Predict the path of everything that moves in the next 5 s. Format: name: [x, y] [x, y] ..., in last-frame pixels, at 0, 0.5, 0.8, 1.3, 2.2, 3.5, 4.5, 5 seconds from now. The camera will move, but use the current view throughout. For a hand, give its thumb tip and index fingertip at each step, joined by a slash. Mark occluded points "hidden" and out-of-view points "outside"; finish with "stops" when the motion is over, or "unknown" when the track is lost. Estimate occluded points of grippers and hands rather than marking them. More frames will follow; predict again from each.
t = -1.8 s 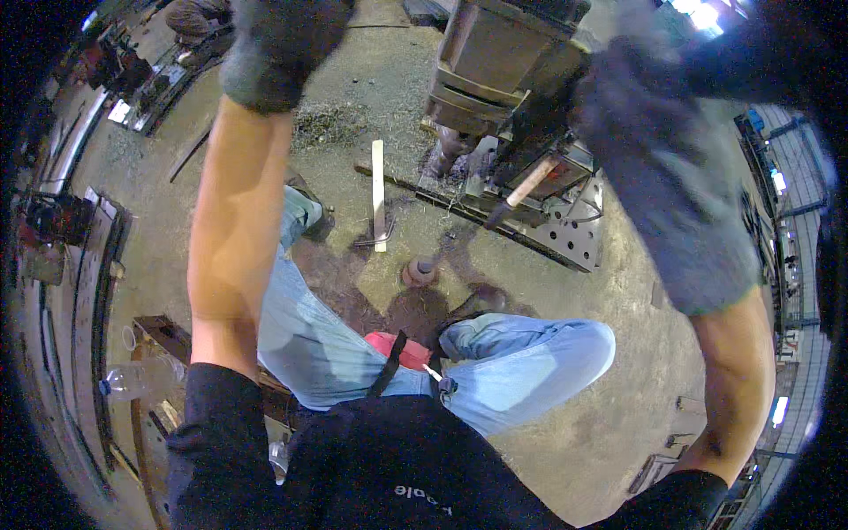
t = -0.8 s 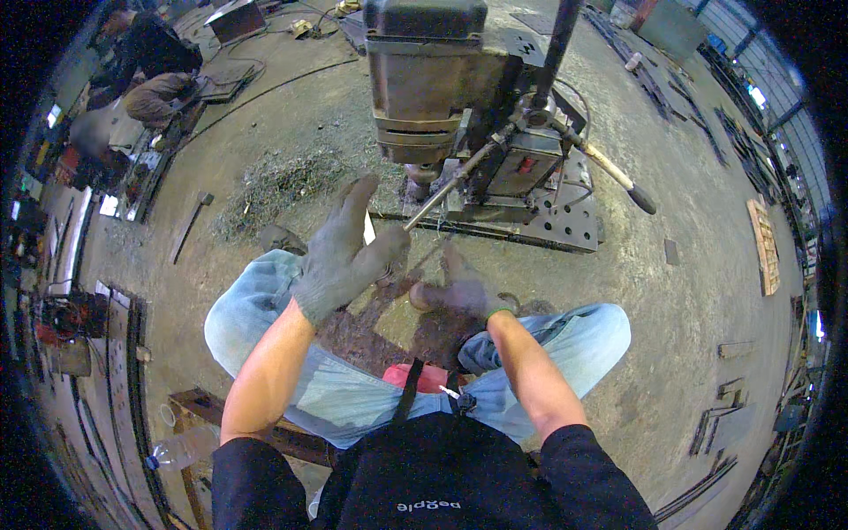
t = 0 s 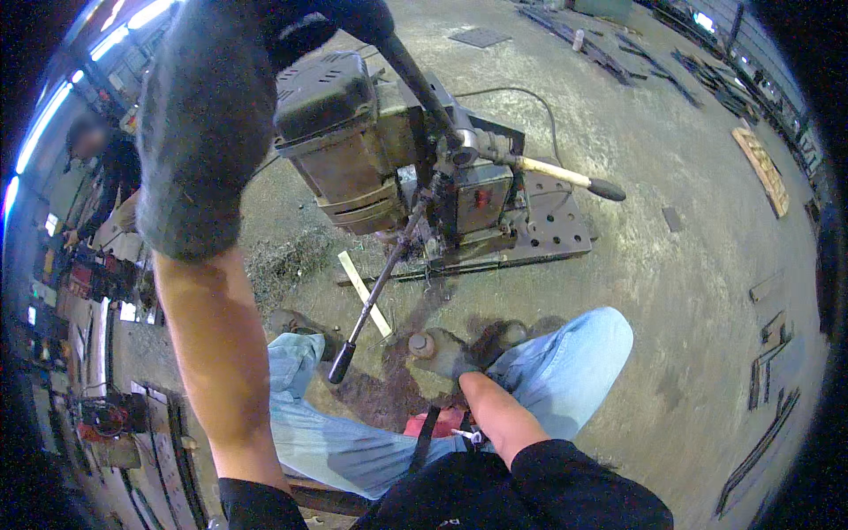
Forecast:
right hand: [417, 365]/[424, 336] [416, 322]/[415, 317] [412, 328]/[419, 317] [414, 325]/[424, 314] [410, 331]/[418, 326] [405, 341]/[428, 329] [410, 333]/[418, 320] [410, 328]/[412, 326]

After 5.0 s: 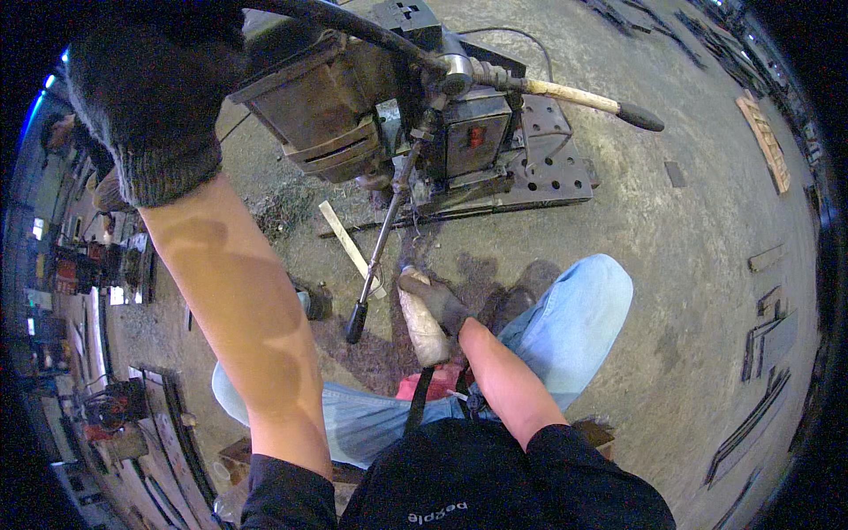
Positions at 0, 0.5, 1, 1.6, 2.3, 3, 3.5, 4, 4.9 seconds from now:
three-spoke drill feed handle: [452, 74] [444, 79] [447, 80] [415, 76] hidden hidden hidden hidden hidden
plastic bottle of milky coolant: [423, 318] [420, 308] [425, 319] [427, 310] [431, 315] [431, 319] [443, 320] [443, 319] [434, 324]
right hand: [401, 282]/[403, 279] [404, 286]/[409, 284] [404, 286]/[408, 288] [406, 288]/[416, 274] [410, 286]/[427, 285] [418, 285]/[416, 293] [421, 282]/[419, 284] [421, 282]/[421, 285] [412, 302]/[420, 294]

